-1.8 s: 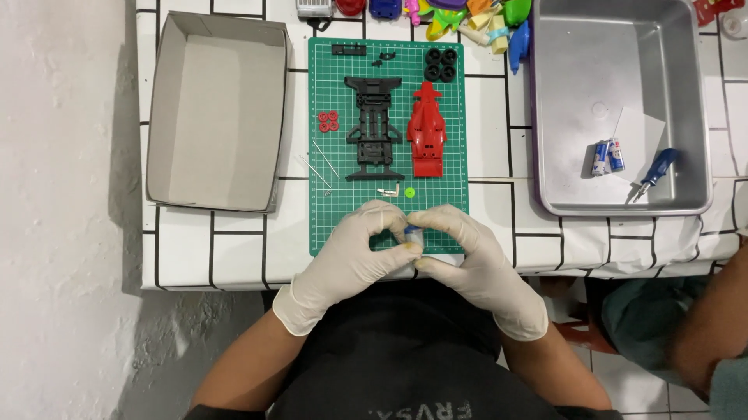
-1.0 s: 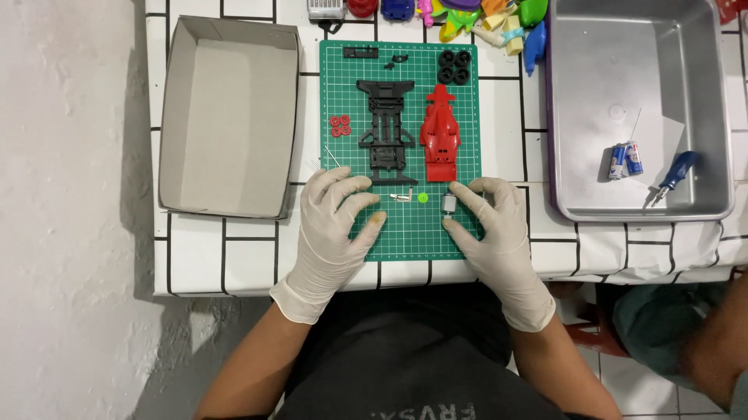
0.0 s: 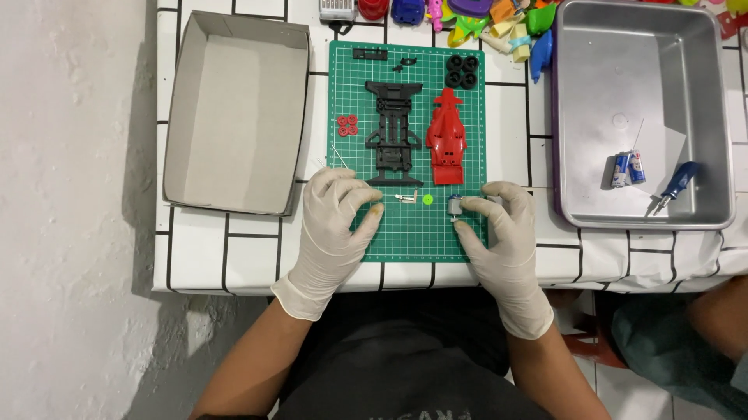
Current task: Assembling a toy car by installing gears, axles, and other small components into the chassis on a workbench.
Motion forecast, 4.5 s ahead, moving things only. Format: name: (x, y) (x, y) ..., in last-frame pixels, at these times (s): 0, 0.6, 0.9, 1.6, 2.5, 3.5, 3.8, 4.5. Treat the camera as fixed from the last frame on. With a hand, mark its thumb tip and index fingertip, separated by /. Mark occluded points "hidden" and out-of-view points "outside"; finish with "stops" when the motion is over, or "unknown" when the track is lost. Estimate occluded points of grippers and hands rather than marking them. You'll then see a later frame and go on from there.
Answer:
small metal contact strip: (403, 197) (403, 197) (402, 198) hidden (401, 107) (398, 100) (392, 103) (389, 104)
left hand: (382, 200)/(378, 196) (397, 206)/(395, 196) (401, 187)/(397, 188) (400, 122)/(395, 128) (392, 94)/(390, 94) (391, 106)/(389, 88) (381, 114)/(374, 90) (382, 115)/(381, 101)
right hand: (457, 220)/(466, 201) (460, 222)/(463, 206) (463, 221)/(464, 206) (443, 150)/(441, 120) (406, 112)/(406, 105) (407, 101)/(410, 98) (405, 100)/(407, 97) (400, 107)/(403, 106)

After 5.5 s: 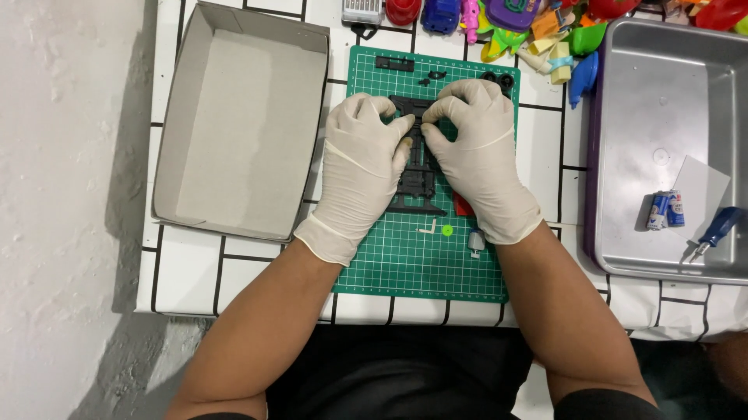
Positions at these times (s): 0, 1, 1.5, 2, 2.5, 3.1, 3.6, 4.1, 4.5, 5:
small black switch lever: (424, 82) (424, 82) (424, 82) (424, 82) (424, 82) hidden hidden (427, 109) (432, 118) hidden
left hand: (407, 136)/(412, 121) (406, 138)/(412, 121) (408, 136)/(411, 121) (405, 122)/(412, 106) (396, 108)/(401, 84) (389, 110)/(396, 81) (390, 111)/(396, 83) (434, 118)/(426, 103) (427, 116)/(424, 111) (409, 128)/(407, 113)
right hand: (429, 125)/(433, 123) (427, 127)/(428, 119) (426, 125)/(429, 118) (524, 75)/(524, 60) (482, 80)/(477, 70) (422, 77)/(422, 69) (433, 74)/(436, 78) (435, 104)/(431, 108) (434, 120)/(438, 106) (443, 112)/(444, 113)

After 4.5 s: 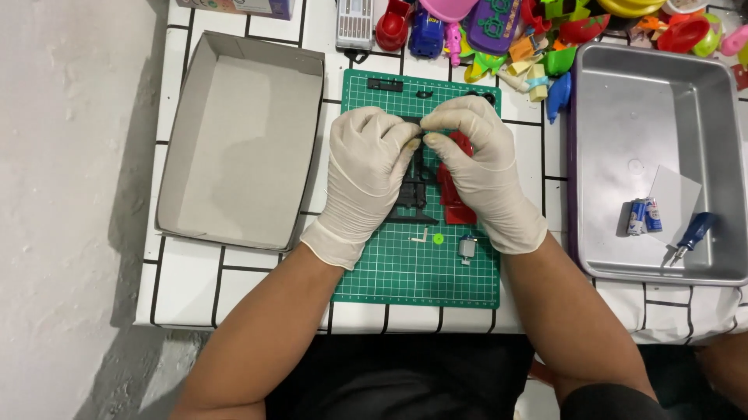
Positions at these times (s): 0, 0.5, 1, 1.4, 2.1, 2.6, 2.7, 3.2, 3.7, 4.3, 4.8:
black toy car chassis: (416, 174) (416, 174) (412, 170) (410, 170) (411, 172) (410, 159) (408, 157) (411, 162) stops
left hand: (415, 130)/(413, 126) (399, 143)/(398, 129) (403, 165)/(398, 133) (403, 165)/(398, 132) (403, 163)/(399, 134) (398, 140)/(400, 114) (393, 136)/(394, 114) (410, 131)/(402, 125) (412, 135)/(405, 131) (413, 135)/(406, 131) (408, 133)/(399, 130)
right hand: (422, 134)/(425, 121) (431, 127)/(431, 128) (418, 131)/(417, 131) (417, 133)/(417, 134) (418, 136)/(416, 139) (421, 131)/(418, 127) (422, 129)/(421, 126) (429, 132)/(425, 128) (433, 131)/(428, 133) (429, 132)/(425, 134) (425, 138)/(423, 123)

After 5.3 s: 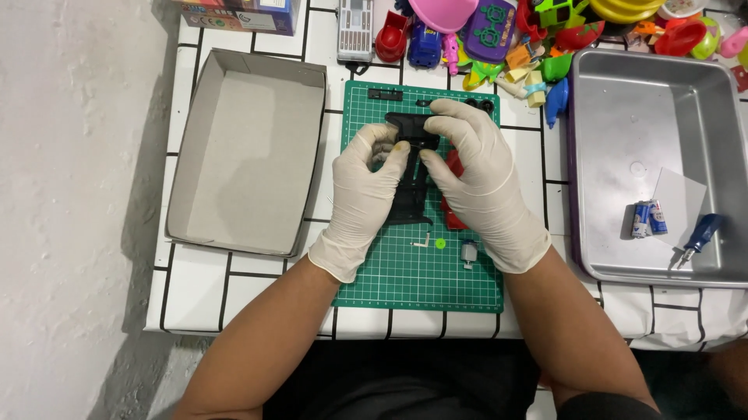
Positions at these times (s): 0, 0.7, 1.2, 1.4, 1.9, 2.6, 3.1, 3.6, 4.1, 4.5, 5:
left hand: (408, 140)/(403, 136) (409, 143)/(406, 138) (403, 146)/(406, 134) (406, 144)/(406, 133) (401, 144)/(400, 137) (390, 164)/(392, 146) (401, 171)/(403, 151) (404, 170)/(403, 151) (397, 158)/(400, 143) (382, 134)/(387, 128) (361, 80)/(368, 85)
right hand: (424, 146)/(426, 121) (422, 145)/(428, 120) (424, 144)/(431, 116) (425, 145)/(430, 111) (420, 146)/(425, 115) (420, 147)/(419, 114) (419, 154)/(415, 125) (419, 154)/(414, 127) (441, 130)/(433, 113) (501, 102)/(494, 125) (501, 101)/(510, 138)

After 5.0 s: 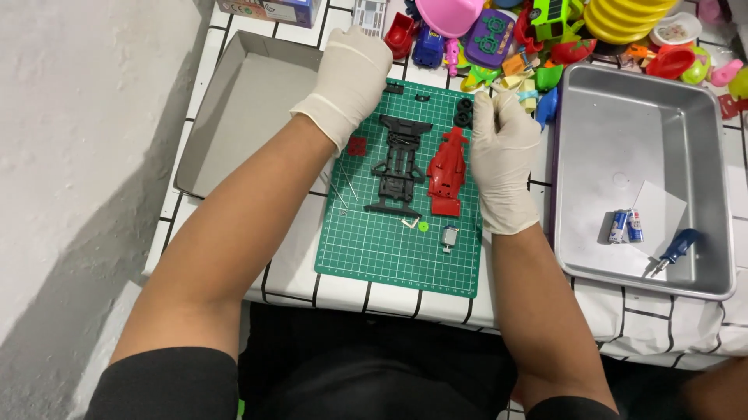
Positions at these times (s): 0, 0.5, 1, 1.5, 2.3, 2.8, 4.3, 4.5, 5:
black rectangular gear cover: (393, 87) (407, 78) (411, 123) (409, 120) (403, 124) stops
left hand: (365, 72)/(371, 77) (391, 67)/(393, 82) (406, 119)/(399, 134) (392, 130)/(396, 102) (397, 124)/(385, 110) (398, 130)/(387, 124) (402, 144)/(394, 133) (401, 132)/(386, 131) (392, 137)/(386, 138)
right hand: (483, 94)/(490, 130) (443, 113)/(450, 90) (427, 124)/(428, 107) (424, 132)/(423, 110) (418, 135)/(416, 116) (420, 135)/(417, 120) (419, 137)/(413, 126) stops

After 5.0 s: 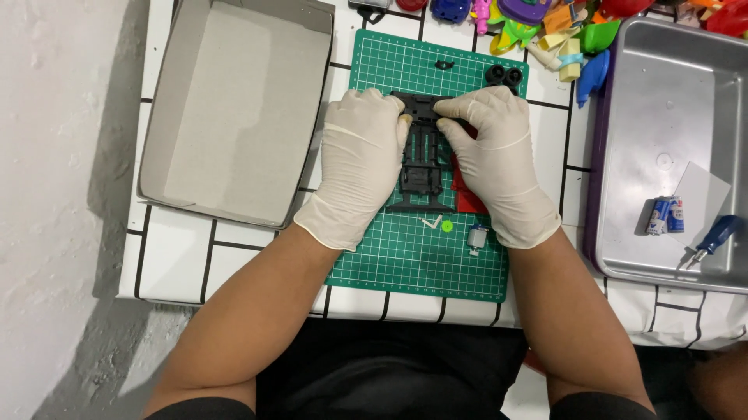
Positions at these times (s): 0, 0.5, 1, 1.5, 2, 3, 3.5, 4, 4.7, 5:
black toy car chassis: (422, 153) (426, 134) (431, 125) (433, 126) (436, 126) (442, 132) (438, 132) (435, 134) (439, 139) (435, 141)
black rectangular gear cover: (420, 108) (429, 91) (441, 77) (444, 83) (445, 87) (454, 103) (447, 94) (458, 91) (456, 90) (450, 89)
left hand: (408, 118)/(399, 119) (411, 101)/(409, 89) (417, 86)/(412, 72) (421, 92)/(418, 78) (420, 97)/(424, 82) (429, 111)/(429, 96) (438, 104)/(432, 100) (417, 90)/(430, 94) (432, 103)/(431, 94) (427, 103)/(424, 96)
right hand: (442, 120)/(438, 108) (444, 108)/(445, 92) (457, 99)/(472, 74) (455, 107)/(472, 80) (461, 109)/(475, 86) (456, 125)/(466, 110) (456, 122)/(462, 110) (459, 117)/(467, 109) (458, 117)/(461, 109) (446, 118)/(449, 119)

